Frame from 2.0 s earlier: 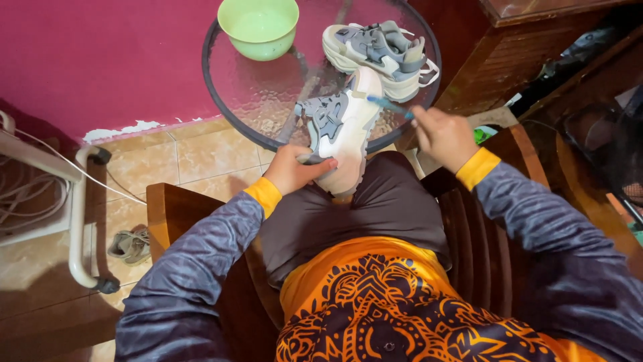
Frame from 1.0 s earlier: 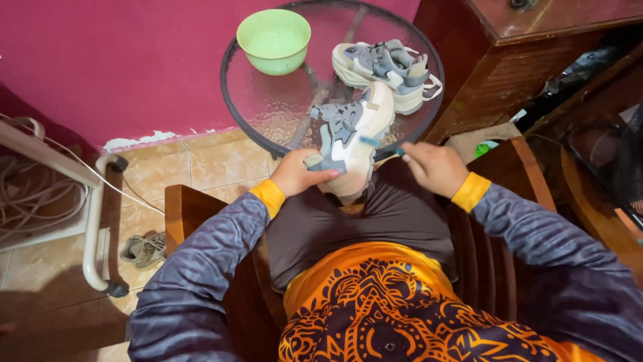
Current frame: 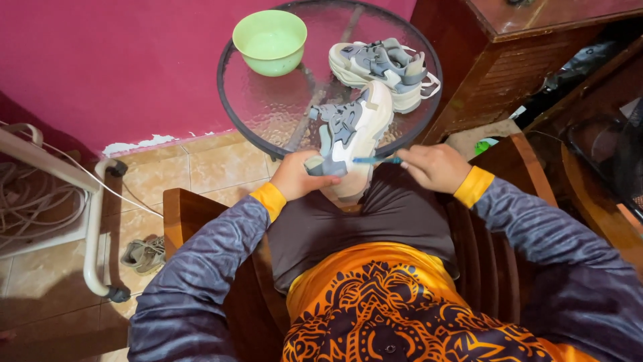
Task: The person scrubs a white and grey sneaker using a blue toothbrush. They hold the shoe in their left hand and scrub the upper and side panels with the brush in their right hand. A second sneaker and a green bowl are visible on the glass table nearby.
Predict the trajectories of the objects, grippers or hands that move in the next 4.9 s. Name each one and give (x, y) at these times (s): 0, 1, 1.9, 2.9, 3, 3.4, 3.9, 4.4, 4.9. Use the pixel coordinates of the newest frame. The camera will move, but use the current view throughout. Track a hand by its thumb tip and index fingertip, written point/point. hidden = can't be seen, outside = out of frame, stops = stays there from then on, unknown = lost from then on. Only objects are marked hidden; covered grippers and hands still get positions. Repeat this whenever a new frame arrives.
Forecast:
blue toothbrush: (384, 160) (379, 163) (386, 146) (394, 136) (382, 155) (387, 148) (393, 137) (393, 129) (380, 152)
right hand: (406, 164)/(396, 155) (402, 165)/(396, 156) (406, 155)/(401, 144) (412, 145)/(408, 135) (402, 161)/(396, 151) (404, 156)/(402, 147) (408, 145)/(406, 136) (407, 141)/(405, 132) (396, 161)/(392, 151)

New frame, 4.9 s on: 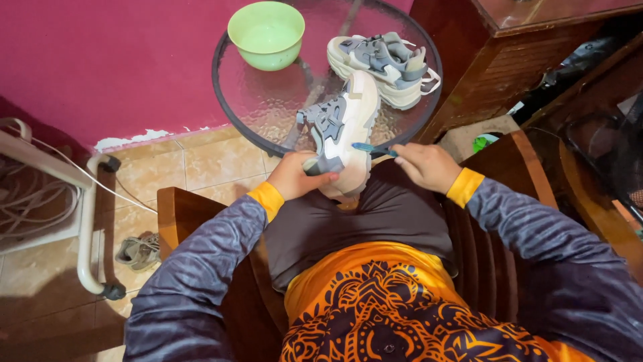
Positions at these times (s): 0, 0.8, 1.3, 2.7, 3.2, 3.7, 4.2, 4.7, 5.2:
blue toothbrush: (381, 150) (384, 160) (391, 150) (387, 140) (400, 120) (396, 126) (402, 125) (406, 115) (402, 120)
left hand: (336, 179)/(318, 175) (336, 181)/(318, 176) (335, 180)/(316, 177) (326, 161)/(315, 168) (329, 167)/(319, 160) (337, 169)/(319, 157) (327, 159)/(311, 139) (324, 160)/(314, 146) (330, 165)/(310, 154)
right hand: (397, 160)/(392, 149) (397, 165)/(390, 155) (406, 155)/(401, 145) (405, 150)/(400, 140) (423, 140)/(415, 123) (419, 142)/(408, 126) (420, 137)/(417, 129) (425, 133)/(421, 123) (420, 135)/(417, 127)

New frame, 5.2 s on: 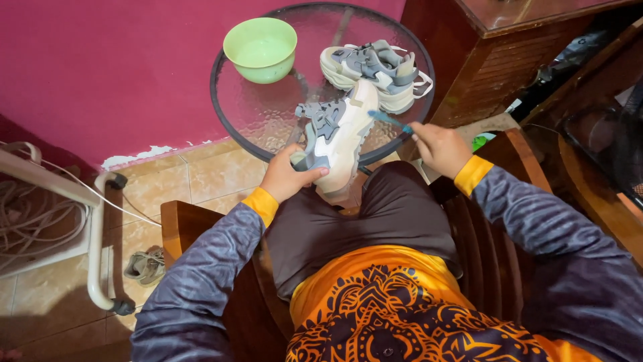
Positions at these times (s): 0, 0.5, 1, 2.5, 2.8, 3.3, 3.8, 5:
blue toothbrush: (396, 124) (397, 122) (399, 119) (374, 150) (377, 150) (389, 135) (393, 129) (388, 127)
left hand: (326, 172)/(307, 162) (324, 164)/(307, 144) (327, 168)/(304, 153) (328, 170)/(299, 166) stops
right hand: (414, 137)/(410, 129) (415, 136)/(411, 127) (415, 134)/(411, 123) (397, 163)/(391, 154) (402, 158)/(395, 150) (411, 145)/(406, 135) (414, 139)/(411, 131) (407, 144)/(404, 135)

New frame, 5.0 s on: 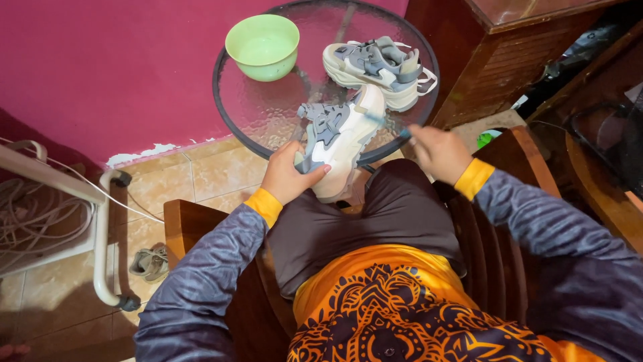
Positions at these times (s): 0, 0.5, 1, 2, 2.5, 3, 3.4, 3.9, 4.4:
blue toothbrush: (392, 126) (380, 147) (367, 159) (381, 142) (376, 148) (371, 162) (380, 151) stops
right hand: (411, 143)/(408, 133) (411, 155)/(401, 146) (391, 170)/(386, 163) (406, 151)/(401, 144) (401, 160)/(395, 151) (397, 170)/(390, 163) (405, 161)/(396, 152) stops

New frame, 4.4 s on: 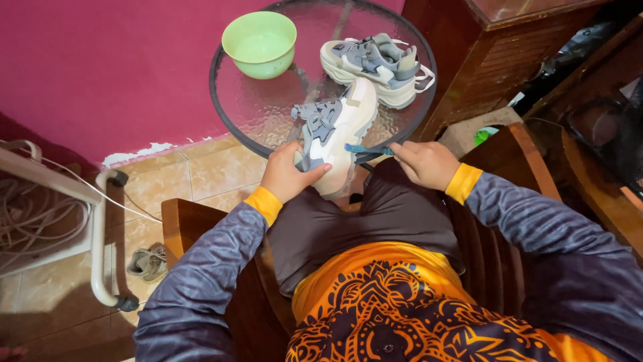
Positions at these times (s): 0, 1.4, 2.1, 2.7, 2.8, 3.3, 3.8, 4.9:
blue toothbrush: (375, 150) (378, 140) (386, 132) (391, 130) (403, 117) (407, 111) (407, 108) (411, 106)
left hand: (330, 168)/(299, 161) (313, 165)/(290, 142) (305, 141)/(273, 108) (320, 148)/(280, 108) (318, 148)/(280, 108) (308, 143)/(277, 106) (305, 142)/(275, 114) (306, 144)/(276, 115)
right hand: (400, 157)/(396, 151) (404, 152)/(398, 142) (410, 144)/(408, 136) (414, 141)/(410, 133) (420, 131)/(418, 123) (426, 128)/(423, 117) (427, 125)/(425, 117) (428, 123)/(427, 115)

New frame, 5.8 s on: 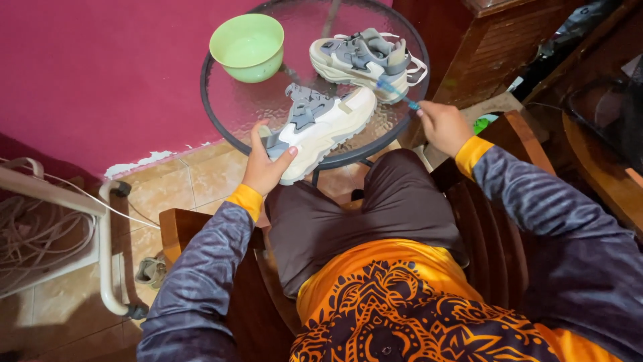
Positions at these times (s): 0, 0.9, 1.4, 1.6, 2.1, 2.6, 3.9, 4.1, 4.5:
blue toothbrush: (402, 97) (401, 101) (404, 95) (397, 113) (385, 133) (387, 122) (392, 117) (403, 97) (401, 101)
right hand: (420, 114)/(415, 106) (418, 117)/(412, 108) (422, 112)/(416, 104) (414, 126)/(405, 116) (406, 139)/(399, 131) (409, 132)/(405, 125) (412, 129)/(407, 121) (423, 116)/(416, 109) (420, 119)/(413, 112)

